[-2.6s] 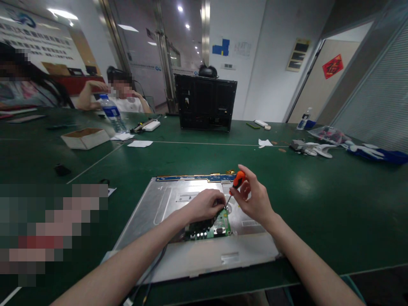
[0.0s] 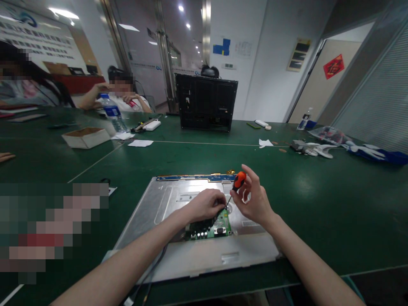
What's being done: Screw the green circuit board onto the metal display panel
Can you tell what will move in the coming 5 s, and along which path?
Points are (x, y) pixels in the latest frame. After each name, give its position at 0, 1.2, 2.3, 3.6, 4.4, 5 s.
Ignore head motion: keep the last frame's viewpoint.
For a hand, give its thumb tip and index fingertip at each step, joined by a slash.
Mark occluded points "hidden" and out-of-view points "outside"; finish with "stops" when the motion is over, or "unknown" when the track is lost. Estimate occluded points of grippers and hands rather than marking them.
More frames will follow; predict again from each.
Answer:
orange and black screwdriver: (237, 185) (235, 184) (236, 185) (239, 185) (240, 182) (243, 177)
left hand: (222, 205)/(224, 209) (222, 206)/(223, 210) (223, 207)/(224, 210) (220, 201)/(222, 202) (191, 195)/(190, 197) (227, 231)/(229, 237)
right hand: (234, 191)/(242, 166) (234, 190)/(239, 167) (235, 190)/(239, 165) (235, 189)/(242, 165) (236, 187)/(243, 164) (238, 181)/(245, 160)

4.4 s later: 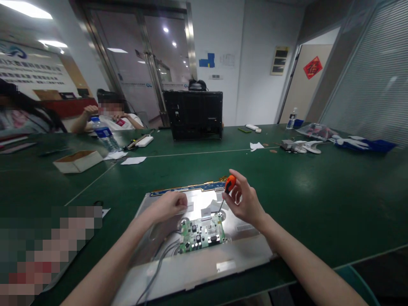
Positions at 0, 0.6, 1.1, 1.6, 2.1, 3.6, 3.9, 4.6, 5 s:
orange and black screwdriver: (228, 190) (231, 184) (235, 182) (233, 186) (234, 187) (230, 212) (228, 215) stops
left hand: (185, 207)/(184, 210) (221, 239)/(223, 245) (224, 243)/(225, 244) stops
right hand: (225, 195)/(228, 172) (226, 189)/(231, 167) (231, 185)/(237, 166) (231, 189)/(235, 168) (232, 191)/(236, 169) (228, 217)/(226, 194) (227, 221)/(223, 199) stops

